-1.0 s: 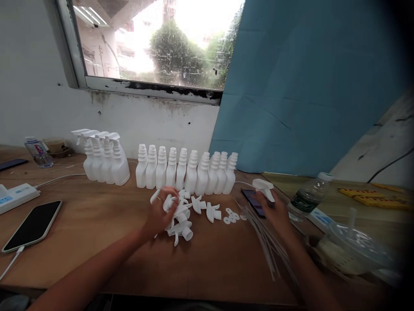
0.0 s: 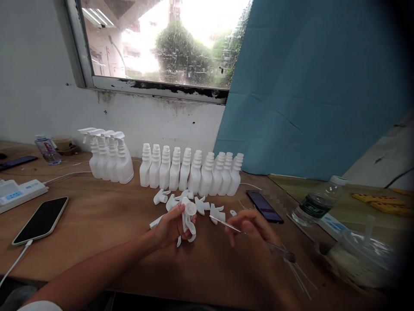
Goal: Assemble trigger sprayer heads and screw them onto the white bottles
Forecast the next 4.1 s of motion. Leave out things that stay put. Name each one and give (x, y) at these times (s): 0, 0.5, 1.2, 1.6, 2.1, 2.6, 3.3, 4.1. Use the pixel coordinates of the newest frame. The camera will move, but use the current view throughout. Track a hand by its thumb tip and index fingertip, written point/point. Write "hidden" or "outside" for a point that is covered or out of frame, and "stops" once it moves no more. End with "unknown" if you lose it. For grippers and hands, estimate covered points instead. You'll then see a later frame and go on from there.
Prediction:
white trigger sprayer head: (188, 216) (187, 211) (180, 207) (185, 215) (182, 215) (166, 191) (158, 206) (154, 210)
thin screwdriver: (256, 239) (227, 238) (217, 238) (225, 238) (213, 244) (249, 227) (252, 213) (242, 214)
left hand: (185, 204)/(193, 213) (185, 208)/(187, 210) (184, 206)/(183, 209) (190, 213)/(187, 218) (184, 200)/(188, 212) (167, 186)/(170, 189) (162, 198)/(159, 197) (142, 180)/(140, 185)
right hand: (243, 222)/(233, 225) (209, 225)/(210, 231) (202, 225)/(201, 234) (206, 222)/(212, 238) (195, 230)/(189, 220) (227, 211)/(218, 212) (240, 204)/(237, 210) (234, 211)/(232, 215)

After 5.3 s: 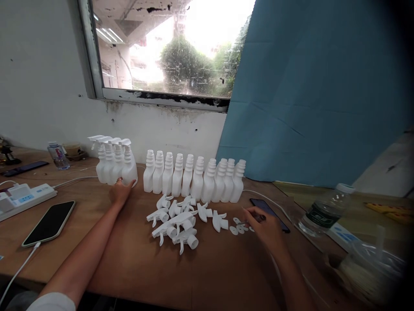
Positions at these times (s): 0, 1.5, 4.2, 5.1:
white trigger sprayer head: (125, 143) (267, 223) (258, 202) (266, 193)
white plastic bottle: (129, 168) (198, 215) (136, 173) (138, 172)
thin screwdriver: (256, 216) hidden (262, 219) (264, 223)
left hand: (135, 181)/(123, 181) (184, 234)/(187, 223) (132, 181)/(128, 177) (165, 193)/(164, 191)
right hand: (244, 210)/(245, 217) (240, 218)/(240, 204) (257, 205)/(267, 217) (261, 197)/(256, 204)

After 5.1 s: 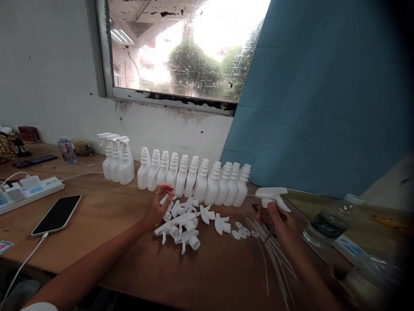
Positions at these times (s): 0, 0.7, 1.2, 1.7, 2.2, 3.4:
white trigger sprayer head: (273, 198) (197, 231) (185, 223) (184, 217) (186, 228) (151, 193)
thin screwdriver: (268, 228) (248, 231) (227, 234) (211, 238) (224, 239) (258, 239)
left hand: (171, 192)/(169, 190) (199, 228)/(199, 218) (189, 208)/(189, 212) (187, 204)/(185, 203) (196, 216)/(194, 217) (159, 194)/(157, 191)
right hand: (266, 202)/(261, 209) (203, 240)/(205, 231) (228, 222)/(216, 232) (206, 235)/(200, 231) (213, 230)/(214, 245) (242, 228)/(235, 220)

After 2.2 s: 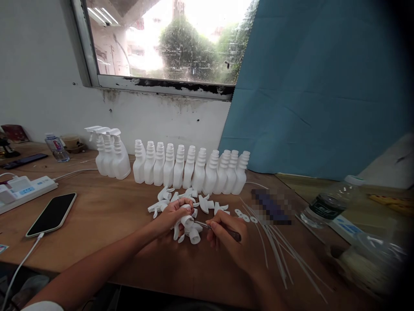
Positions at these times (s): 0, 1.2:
white trigger sprayer head: (184, 220) (147, 187)
thin screwdriver: (223, 230) (258, 227)
left hand: (193, 208)/(192, 209) (155, 187)/(154, 184)
right hand: (211, 221)/(213, 235) (241, 216)/(234, 209)

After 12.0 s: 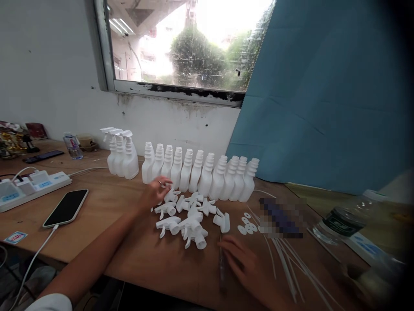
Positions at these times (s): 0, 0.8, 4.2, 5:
white trigger sprayer head: (127, 135) (127, 135) hidden (282, 207)
left hand: (169, 188)/(171, 185) (127, 169)/(121, 169) unknown
right hand: (229, 251)/(217, 245) (230, 265)/(220, 268) unknown

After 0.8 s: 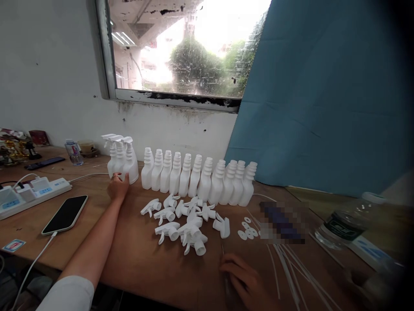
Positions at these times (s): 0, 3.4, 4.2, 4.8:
white trigger sprayer head: (127, 141) hidden (281, 210) (265, 202)

